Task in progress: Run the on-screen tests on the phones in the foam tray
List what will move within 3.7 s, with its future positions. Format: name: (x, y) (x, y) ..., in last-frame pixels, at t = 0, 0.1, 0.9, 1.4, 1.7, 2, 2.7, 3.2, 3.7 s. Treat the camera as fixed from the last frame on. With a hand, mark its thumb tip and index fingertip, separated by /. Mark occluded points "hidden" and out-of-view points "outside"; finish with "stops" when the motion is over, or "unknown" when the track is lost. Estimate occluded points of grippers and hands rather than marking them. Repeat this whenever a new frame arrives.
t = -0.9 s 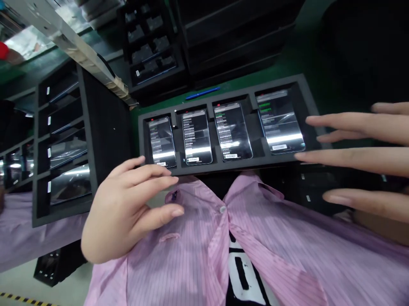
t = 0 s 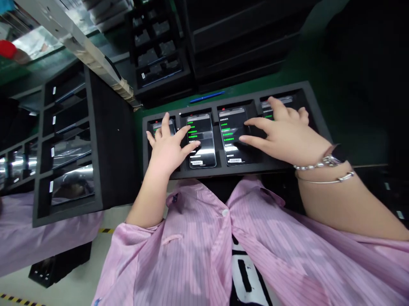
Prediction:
left hand: (198, 145)/(189, 127) (200, 150)/(189, 126) (204, 162)/(191, 138) (207, 175)/(203, 155) (209, 178)/(205, 161) (209, 178)/(204, 161) (210, 178)/(204, 161) (210, 178)/(204, 160) (208, 172)/(201, 150)
right hand: (240, 139)/(248, 124) (246, 143)/(248, 123) (228, 173)/(234, 142) (231, 174)/(234, 154) (230, 174)/(233, 158) stops

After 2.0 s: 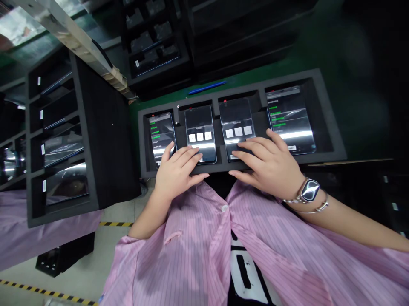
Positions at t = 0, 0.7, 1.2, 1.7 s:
left hand: (208, 174)/(203, 156) (209, 174)/(204, 156) (209, 174)/(204, 156) (208, 168)/(200, 146)

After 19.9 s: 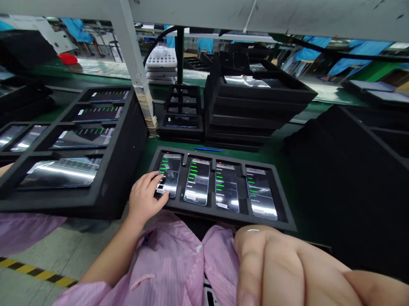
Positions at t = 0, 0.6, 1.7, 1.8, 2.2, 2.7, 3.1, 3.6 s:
left hand: (165, 189)/(163, 176) (166, 190)/(163, 176) (187, 196)/(184, 179) (195, 198)/(192, 182) (195, 194)/(193, 177) (193, 191)/(193, 178) stops

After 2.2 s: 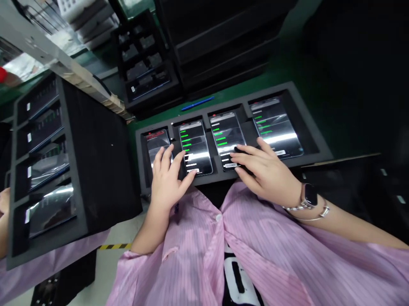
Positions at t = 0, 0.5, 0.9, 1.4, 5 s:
left hand: (194, 170)/(185, 153) (191, 168)/(184, 154) (190, 167)/(183, 153) (189, 166)/(183, 151) (188, 175)/(180, 162)
right hand: (241, 169)/(231, 161) (283, 153)/(282, 146) (290, 147)/(305, 148) (286, 145)/(301, 144) unknown

